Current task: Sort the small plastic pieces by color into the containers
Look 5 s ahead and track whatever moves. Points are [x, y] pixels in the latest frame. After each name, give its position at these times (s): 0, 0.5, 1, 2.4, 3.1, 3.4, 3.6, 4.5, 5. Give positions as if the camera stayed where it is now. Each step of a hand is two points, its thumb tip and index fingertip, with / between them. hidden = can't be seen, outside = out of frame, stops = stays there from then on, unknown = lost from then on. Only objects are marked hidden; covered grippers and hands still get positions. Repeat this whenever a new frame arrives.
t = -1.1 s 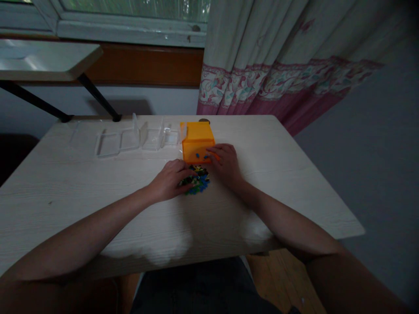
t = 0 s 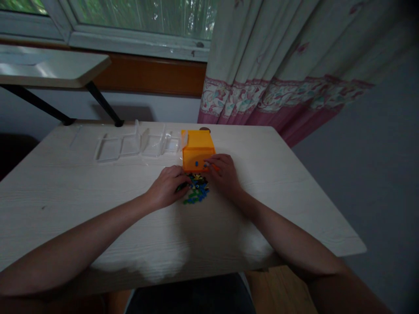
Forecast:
small blue plastic piece: hidden hidden hidden [191, 179] [207, 162] [201, 159] stops
left hand: [188, 187]/[190, 184] [189, 186]/[190, 185] [189, 186]/[190, 186] [189, 180]/[188, 182] [187, 182]/[195, 177] [189, 186]/[196, 181] [190, 190]/[197, 184] [191, 192]/[196, 187] [193, 192]/[196, 189]
right hand: [208, 164]/[205, 161] [209, 165]/[204, 161] [208, 165]/[204, 161] [195, 183]/[190, 181] [211, 161]/[209, 158] [210, 161]/[207, 158] [209, 162]/[206, 159] stops

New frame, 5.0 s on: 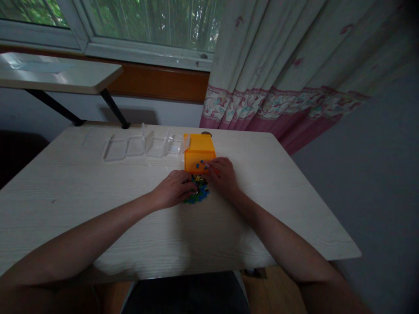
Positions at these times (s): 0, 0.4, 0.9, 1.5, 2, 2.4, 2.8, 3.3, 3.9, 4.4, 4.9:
small blue plastic piece: hidden hidden [190, 178] [198, 172] [206, 168] [206, 168] [206, 168] [206, 168] [206, 168] hidden hidden
left hand: [193, 192]/[196, 190] [192, 187]/[193, 187] [190, 180]/[189, 181] [188, 179]/[192, 177] [188, 179]/[189, 177] [190, 191]/[193, 182] [191, 191]/[195, 183] [187, 188]/[193, 185] [192, 189]/[192, 187] [191, 183]/[190, 183] [191, 182]/[188, 184]
right hand: [208, 166]/[204, 164] [207, 169]/[203, 168] [195, 184]/[190, 180] [203, 173]/[201, 173] [209, 165]/[208, 165] [209, 165]/[207, 164] [208, 165]/[206, 165] [208, 166]/[205, 166] [208, 166]/[206, 166] [200, 180]/[196, 177] [194, 186]/[191, 184]

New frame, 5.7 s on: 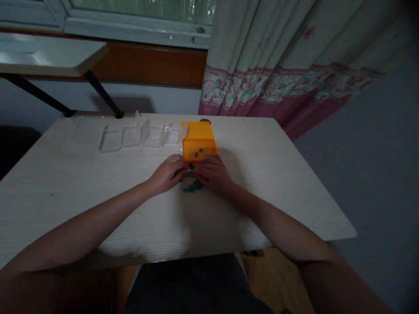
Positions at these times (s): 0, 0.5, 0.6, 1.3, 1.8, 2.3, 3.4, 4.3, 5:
small blue plastic piece: [191, 170] [204, 157] [205, 156] [205, 156] [205, 156] hidden hidden hidden hidden
small blue plastic piece: hidden hidden hidden hidden hidden [189, 165] [204, 155] hidden hidden
left hand: [189, 171]/[187, 173] [187, 169]/[191, 168] [187, 169]/[192, 168] [190, 179]/[191, 174] [191, 177]/[189, 176] [188, 171]/[188, 169] [189, 172]/[192, 165] [187, 172]/[190, 170] [188, 175]/[189, 172]
right hand: [192, 175]/[191, 174] [205, 157]/[205, 157] [208, 153]/[208, 153] [208, 153]/[206, 153] [206, 154]/[205, 154] [195, 173]/[191, 168] [208, 154]/[205, 151] [206, 155]/[204, 153] [205, 155]/[203, 154]

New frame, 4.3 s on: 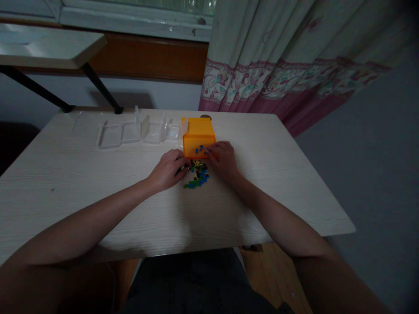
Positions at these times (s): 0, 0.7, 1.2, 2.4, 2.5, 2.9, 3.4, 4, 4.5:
small blue plastic piece: hidden hidden hidden [192, 163] [191, 159] [205, 152] hidden hidden hidden
left hand: [187, 168]/[190, 166] [188, 171]/[190, 168] [189, 170]/[190, 168] [189, 166]/[191, 164] [187, 163]/[190, 162] [183, 162]/[187, 158] [188, 168]/[186, 164] stops
right hand: [207, 151]/[204, 149] [206, 151]/[204, 151] [204, 154]/[201, 153] [196, 168]/[193, 168] [197, 165]/[195, 165] [208, 151]/[206, 151] [206, 152]/[205, 152] stops

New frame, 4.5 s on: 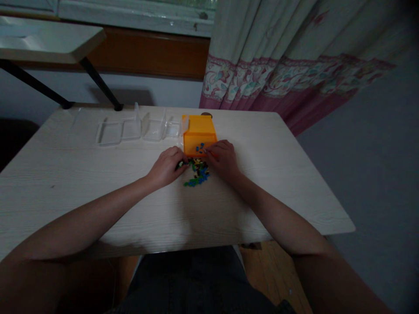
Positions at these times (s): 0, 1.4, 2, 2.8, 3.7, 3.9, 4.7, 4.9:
small blue plastic piece: hidden [190, 161] [207, 149] hidden hidden hidden hidden hidden
left hand: [187, 165]/[187, 163] [188, 164]/[188, 158] [182, 158]/[185, 156] [173, 167]/[172, 166] [183, 167]/[182, 167] [184, 168]/[184, 164] stops
right hand: [205, 151]/[204, 152] [195, 166]/[190, 163] [208, 149]/[206, 148] [210, 147]/[207, 146] [209, 148]/[207, 148] stops

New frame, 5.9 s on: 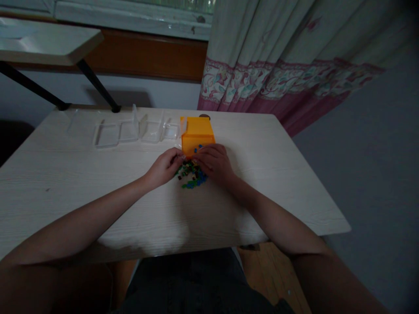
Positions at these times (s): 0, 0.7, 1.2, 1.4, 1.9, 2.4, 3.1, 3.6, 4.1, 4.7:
small blue plastic piece: [185, 158] [187, 162] [205, 151] hidden hidden hidden hidden hidden hidden hidden
left hand: [184, 158]/[184, 160] [187, 162]/[185, 157] [188, 164]/[189, 163] [189, 169]/[193, 166] [190, 173]/[194, 170] [191, 172]/[193, 170] [192, 168]/[192, 169] [191, 164]/[191, 166] [195, 167]/[191, 169] [191, 166]/[192, 166]
right hand: [197, 161]/[193, 158] [191, 169]/[187, 166] [206, 151]/[205, 151] [209, 148]/[208, 148] [208, 149]/[208, 141] [207, 149]/[206, 143] [205, 155]/[201, 150] [196, 169]/[193, 165] [198, 167]/[194, 168] [202, 163]/[198, 163]

